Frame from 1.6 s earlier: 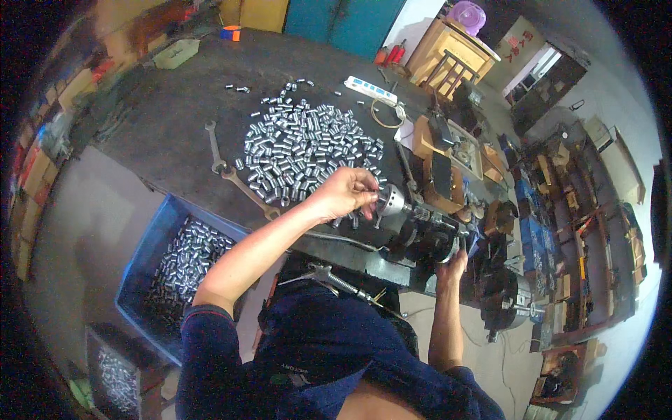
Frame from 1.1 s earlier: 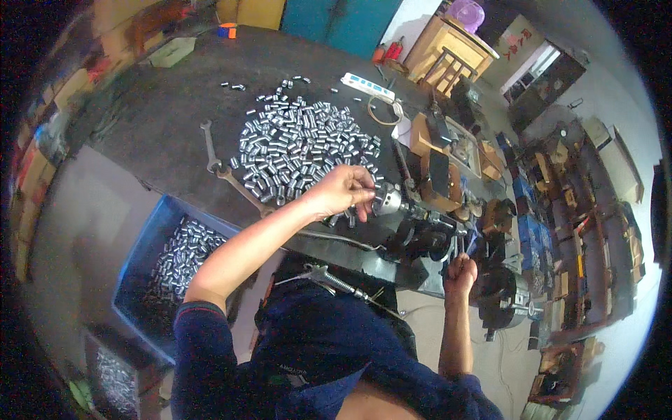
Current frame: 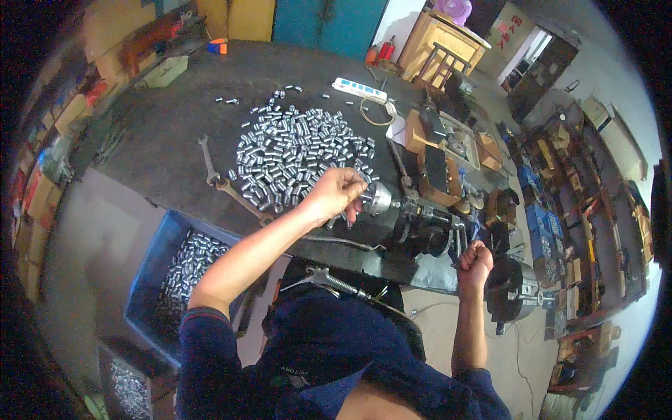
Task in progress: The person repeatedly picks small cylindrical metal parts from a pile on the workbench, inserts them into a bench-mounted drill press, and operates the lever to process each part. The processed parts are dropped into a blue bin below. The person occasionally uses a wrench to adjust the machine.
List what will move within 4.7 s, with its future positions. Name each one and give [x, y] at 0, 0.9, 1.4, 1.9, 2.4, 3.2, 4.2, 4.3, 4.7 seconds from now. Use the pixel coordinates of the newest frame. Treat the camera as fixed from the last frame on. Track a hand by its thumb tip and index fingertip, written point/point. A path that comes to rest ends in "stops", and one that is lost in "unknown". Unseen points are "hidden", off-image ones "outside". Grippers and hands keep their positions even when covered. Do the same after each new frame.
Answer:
metal crank handle: [463, 241] [469, 230] [451, 233] [450, 242] [455, 238] [463, 246] [455, 232] [456, 225] [466, 239]
small silver metal cylinder: [365, 193] hidden hidden hidden hidden [362, 195] [292, 204] [255, 224] hidden
left hand: [364, 187]/[365, 193] [360, 187]/[349, 205] [361, 185]/[350, 199] [359, 190]/[347, 207] [363, 186]/[352, 200] [363, 183]/[350, 199] [286, 192]/[280, 215] [249, 214]/[246, 231] [234, 248]/[232, 245]
right hand: [481, 244]/[476, 249] [492, 214]/[485, 218] [456, 230]/[452, 231] [453, 240]/[450, 241] [460, 242]/[453, 245] [490, 244]/[480, 251] [458, 228]/[453, 232] [462, 211]/[455, 212] [492, 238]/[487, 243]

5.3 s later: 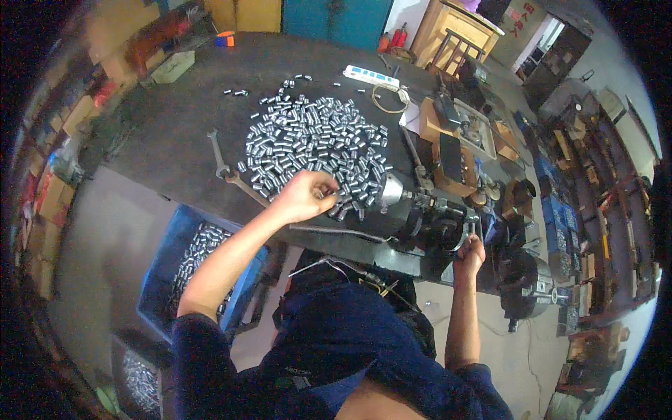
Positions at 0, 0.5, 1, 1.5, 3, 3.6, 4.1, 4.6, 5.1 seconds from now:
metal crank handle: [471, 231] [476, 233] [487, 231] [478, 218] [476, 232] [482, 237] [470, 231] [473, 231] [478, 236]
small silver metal cylinder: [337, 192] [379, 183] [380, 189] hidden [360, 168] hidden hidden hidden hidden
small silver metal cylinder: hidden hidden hidden hidden hidden hidden hidden [347, 187] [380, 188]
left hand: [333, 198]/[334, 191] [375, 183]/[377, 180] [378, 192]/[381, 186] [383, 176]/[371, 190] [361, 166]/[352, 188] [222, 250]/[216, 249] [328, 207]/[325, 200] [346, 192]/[348, 186] [376, 189]/[381, 182]
right hand: [476, 236]/[470, 240] [478, 241]/[474, 243] [509, 226]/[501, 234] [477, 211]/[471, 208] [481, 239]/[476, 243] [510, 226]/[503, 230] [477, 233]/[470, 234] [476, 236]/[470, 237] [487, 247]/[482, 251]

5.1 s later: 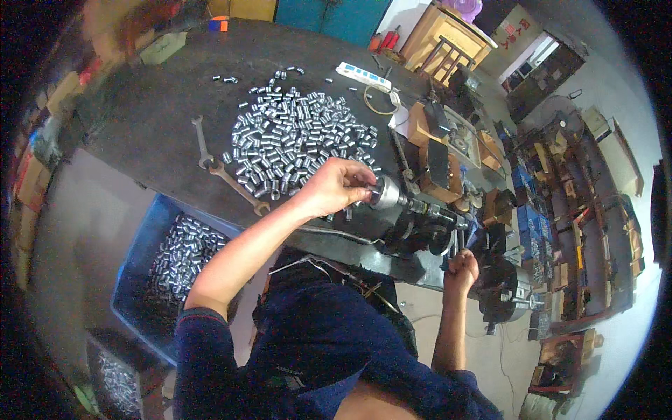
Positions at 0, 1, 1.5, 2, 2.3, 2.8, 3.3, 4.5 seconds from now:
small silver metal cylinder: [373, 190] hidden hidden [367, 188] [359, 184] hidden hidden hidden
left hand: [369, 191]/[374, 184] [376, 179]/[362, 188] [376, 180]/[359, 191] [367, 179]/[353, 201] [353, 172]/[342, 193] [205, 247]/[200, 246] [325, 216]/[328, 205] [363, 190]/[366, 183]
right hand: [470, 253]/[464, 256] [493, 240]/[484, 245] [454, 233]/[451, 234] [495, 240]/[485, 247] [456, 230]/[452, 230] [494, 233]/[489, 238] [459, 243]/[453, 244] [460, 243]/[454, 245]

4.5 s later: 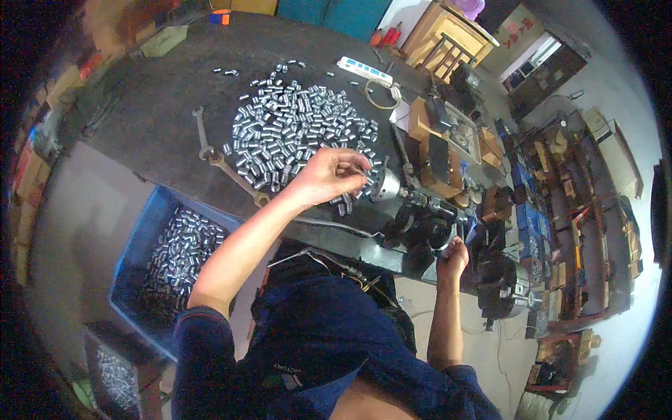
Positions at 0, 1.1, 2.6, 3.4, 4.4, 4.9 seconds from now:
metal crank handle: [459, 233] [451, 217] [462, 215] [467, 224] [456, 232] [458, 231]
left hand: [365, 182]/[367, 175] [371, 169]/[353, 188] [365, 166]/[351, 178] [194, 243]/[187, 243] [321, 210]/[314, 206] [363, 169]/[363, 166]
right hand: [460, 238]/[454, 239] [458, 206]/[452, 207] [486, 197]/[479, 200] [495, 213]/[489, 213] [459, 241]/[452, 240] [459, 238]/[453, 239]

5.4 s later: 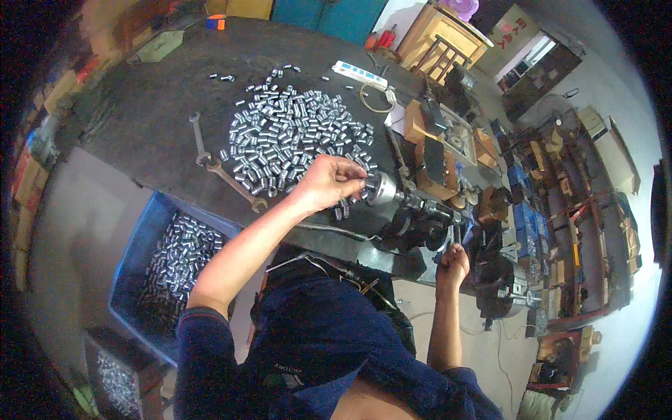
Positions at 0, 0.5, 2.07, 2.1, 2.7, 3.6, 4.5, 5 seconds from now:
left hand: [362, 183]/[365, 179] [366, 183]/[369, 179] [372, 173]/[358, 187] [372, 174]/[358, 186] [365, 175]/[351, 191] [360, 171]/[345, 192] [329, 221]/[328, 212] [342, 197]/[347, 189]
right hand: [459, 246]/[455, 247] [467, 247]/[464, 247] [469, 240]/[462, 245] [477, 242]/[470, 248] [490, 235]/[481, 239] [487, 242]/[477, 246] [485, 244]/[476, 247] [456, 240]/[450, 243]

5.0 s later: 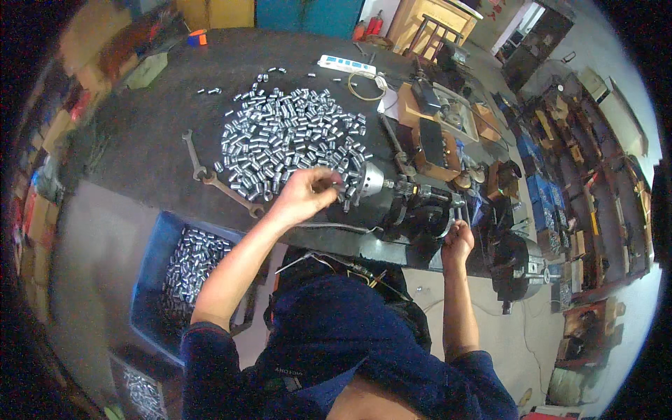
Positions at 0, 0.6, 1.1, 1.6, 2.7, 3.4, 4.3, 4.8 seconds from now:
metal crank handle: [460, 215] [464, 221] [460, 200] [468, 220] [460, 215] [460, 220] [458, 214] [471, 215]
small silver metal cylinder: [339, 185] [363, 177] hidden hidden [344, 173] hidden hidden hidden
left hand: [335, 192]/[339, 183] [358, 181]/[362, 171] [358, 166]/[343, 183] [359, 168]/[346, 183] [340, 165]/[326, 182] [247, 214]/[244, 210] [352, 175]/[355, 168] [358, 181]/[360, 171]
right hand: [463, 221]/[458, 226] [484, 225]/[478, 235] [467, 183]/[460, 182] [494, 215]/[485, 222] [465, 219]/[459, 222] [467, 226]/[459, 228] [459, 217]/[456, 218] [497, 205]/[488, 213]

